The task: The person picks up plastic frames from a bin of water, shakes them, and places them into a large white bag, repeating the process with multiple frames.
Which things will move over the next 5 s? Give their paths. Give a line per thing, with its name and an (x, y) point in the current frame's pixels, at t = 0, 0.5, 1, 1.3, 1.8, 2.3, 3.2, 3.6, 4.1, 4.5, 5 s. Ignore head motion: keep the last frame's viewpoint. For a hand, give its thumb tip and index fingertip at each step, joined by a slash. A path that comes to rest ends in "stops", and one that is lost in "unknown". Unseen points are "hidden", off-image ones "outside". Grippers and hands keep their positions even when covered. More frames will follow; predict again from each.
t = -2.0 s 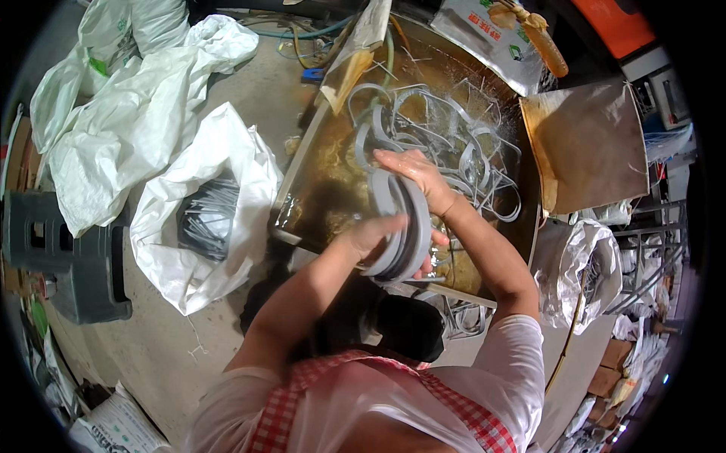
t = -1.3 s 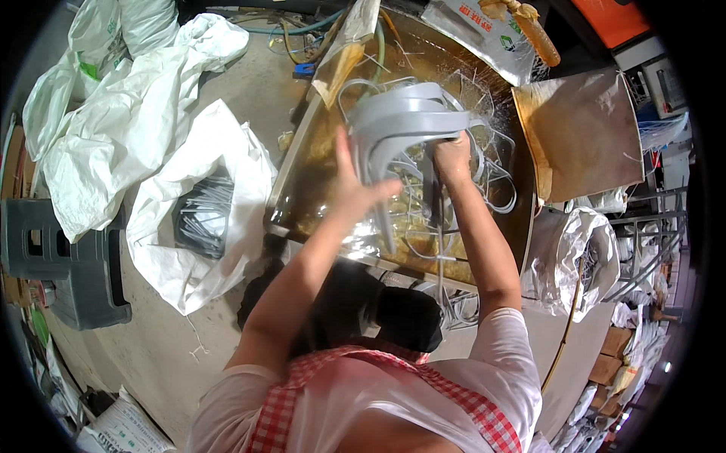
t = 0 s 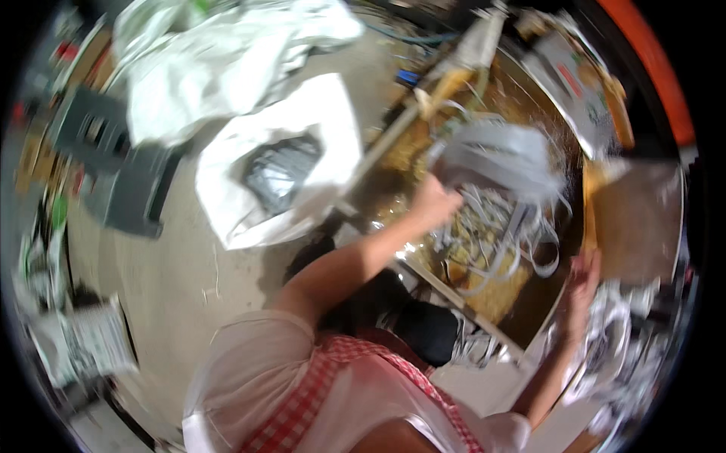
bunch of gray plastic frames: (497, 164) (234, 141) (301, 189) (295, 168) hidden hidden hidden hidden hidden hidden hidden
bunch of gray plastic frames: hidden hidden hidden hidden hidden hidden (426, 192) (426, 208) (428, 201) (424, 186) (430, 188)
few tangled gray plastic frames: hidden hidden hidden hidden hidden hidden hidden hidden hidden (483, 240) (480, 222)
left hand: (454, 202)/(448, 192) (229, 168)/(218, 152) (315, 170)/(313, 163) (309, 120)/(309, 116) unknown
right hand: (573, 272)/(597, 247) (339, 124)/(370, 104) (325, 114)/(322, 110) (325, 117)/(321, 113) (333, 130)/(338, 128) (363, 172)/(371, 147) (436, 226)/(437, 211) (431, 231)/(433, 222) (489, 241)/(475, 246) (488, 227)/(466, 225) (505, 227)/(493, 219)

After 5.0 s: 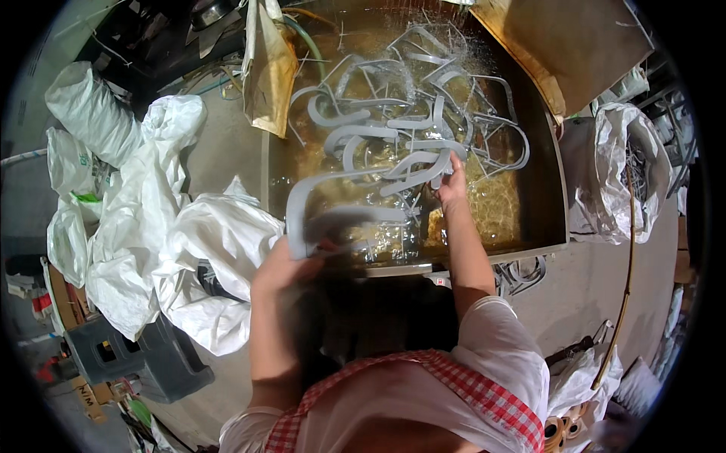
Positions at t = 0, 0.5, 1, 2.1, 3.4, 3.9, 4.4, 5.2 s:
bunch of gray plastic frames: (318, 210) (305, 206) (310, 197) (336, 191) (336, 208) (337, 195) (370, 213) (359, 236)
few tangled gray plastic frames: (425, 168) (453, 160) (447, 145) (508, 91) hidden hidden hidden hidden
left hand: (322, 261)/(328, 252) (297, 249)/(302, 237) (309, 238)/(311, 229) (368, 230)/(360, 217) (337, 196)/(342, 179) (361, 215)/(357, 197) (381, 241)/(394, 204) (327, 236)/(367, 216)
right hand: (453, 153)/(436, 154) (496, 169)/(473, 149) (475, 165)/(471, 161) (491, 129)/(493, 121) (418, 231)/(411, 225) (504, 94)/(495, 89) (382, 170)/(359, 147) (362, 197)/(351, 179)

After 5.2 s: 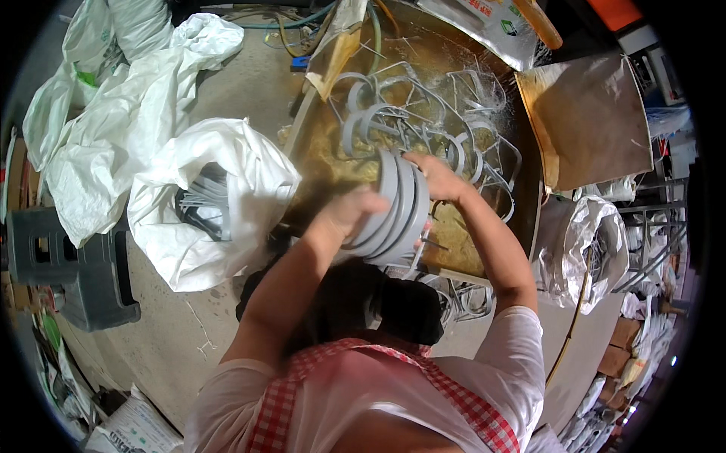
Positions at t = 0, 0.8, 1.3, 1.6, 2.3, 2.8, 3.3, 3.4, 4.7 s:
large white woven bag: (210, 204) (210, 204) (210, 204) (210, 204) (210, 204) (225, 214) (203, 217) (200, 220) (191, 200)
bunch of gray plastic frames: (394, 210) (376, 125) (363, 118) (379, 117) (327, 107) (131, 176) (202, 247) (200, 250) hidden
left hand: (384, 196)/(414, 194) (352, 161)/(339, 147) (365, 172)/(342, 156) (343, 153)/(323, 124) (266, 155)/(221, 124) (173, 240)/(162, 245) (144, 255)/(149, 243) (143, 256)/(146, 243) (388, 241)/(395, 211)
right hand: (402, 179)/(396, 161) (444, 161)/(439, 130) (425, 168)/(427, 144) (399, 189)/(397, 178) (363, 140)/(374, 106) (141, 175)/(145, 151) (216, 210)/(184, 206) (213, 212)/(189, 206) (416, 210)/(425, 204)

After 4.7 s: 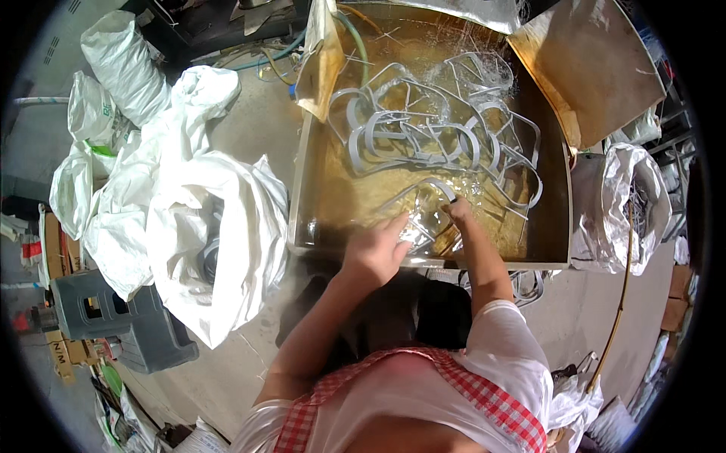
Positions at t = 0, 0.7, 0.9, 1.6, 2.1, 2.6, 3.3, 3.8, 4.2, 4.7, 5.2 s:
bunch of gray plastic frames: (429, 190) (325, 188) (324, 187) (357, 192) (374, 211) (370, 184) (380, 177) (367, 193) (355, 189) (373, 201) (404, 221)
few tangled gray plastic frames: hidden hidden hidden hidden (445, 132) (473, 131) (438, 165) (441, 110) (503, 130) hidden hidden
left hand: (403, 247)/(401, 216) (342, 193)/(346, 195) (344, 190)/(344, 191) (373, 214)/(372, 208) (379, 264)/(372, 253) (393, 212)/(384, 205) (382, 170)/(393, 168) (359, 178)/(377, 167) (371, 198)/(380, 177) (380, 188)/(397, 178) (410, 256)/(440, 232)
right hand: (442, 205)/(450, 196) (349, 165)/(379, 138) (353, 164)/(372, 144) (442, 159)/(437, 162) (437, 136)/(427, 143) (454, 148)/(447, 153) (431, 219)/(429, 206) (451, 160)/(448, 159) (532, 135)/(519, 144) (417, 232)/(410, 203) (389, 187)/(373, 169)

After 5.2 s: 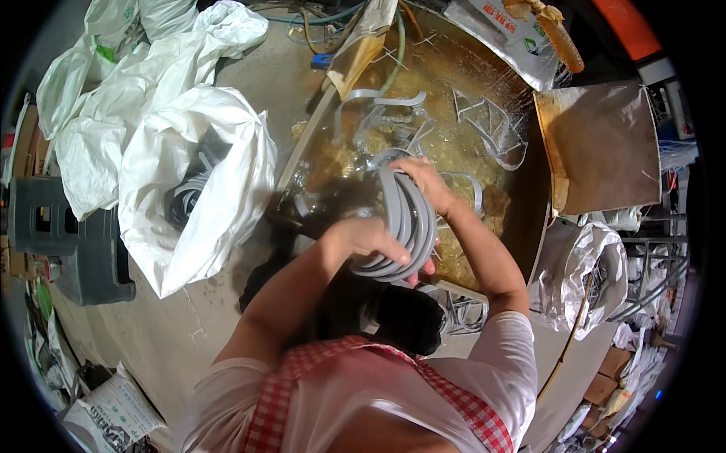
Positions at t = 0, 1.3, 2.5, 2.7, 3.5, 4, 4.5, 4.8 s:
bunch of gray plastic frames: (403, 224) (376, 130) (415, 139) (364, 119) (221, 191) (202, 195) hidden hidden
bunch of gray plastic frames: hidden hidden hidden hidden hidden (342, 219) (356, 189) (364, 204)
left hand: (408, 259)/(436, 246) (359, 171)/(350, 161) (351, 162)/(327, 129) (300, 170)/(257, 126) (220, 169)/(222, 169) (213, 154)/(198, 175) (291, 194)/(296, 185) (370, 188)/(372, 187)
right hand: (395, 187)/(385, 164) (430, 191)/(440, 152) (425, 178)/(443, 141) (390, 150)/(399, 127) (267, 148)/(248, 127) (379, 181)/(387, 162) (346, 202)/(348, 188) (397, 197)/(403, 184)

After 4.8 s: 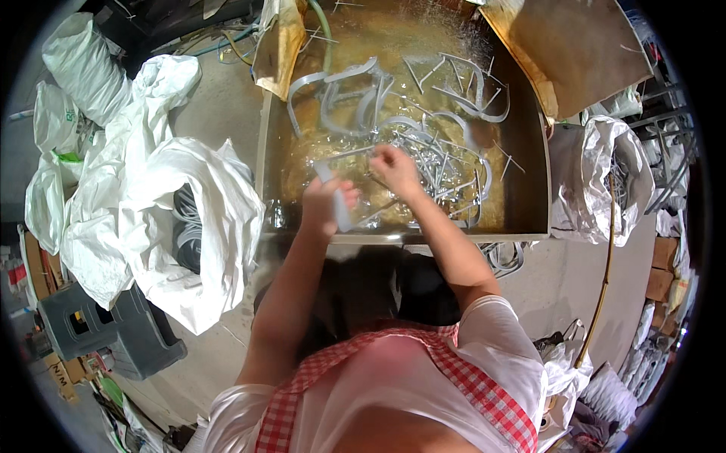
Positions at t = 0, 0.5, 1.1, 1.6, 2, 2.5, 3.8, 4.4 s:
bunch of gray plastic frames: (337, 193) (345, 165) (347, 154) (339, 160) (338, 169) (352, 175) (300, 171) (314, 189)
curved gray plastic frame: hidden hidden hidden (470, 170) (455, 124) (407, 124) hidden hidden
left hand: (338, 174)/(341, 172) (377, 176)/(365, 164) (345, 172)/(346, 169) (345, 185)/(344, 191) (374, 202)/(363, 196) (357, 163)/(365, 157) (308, 161)/(315, 148) (324, 190)/(338, 172)
right hand: (374, 170)/(376, 154) (412, 160)/(400, 157) (431, 143)/(422, 150) (470, 141)/(454, 145) (443, 122)/(438, 123) (413, 176)/(410, 159) (414, 144)/(411, 148) (401, 152)/(395, 153)

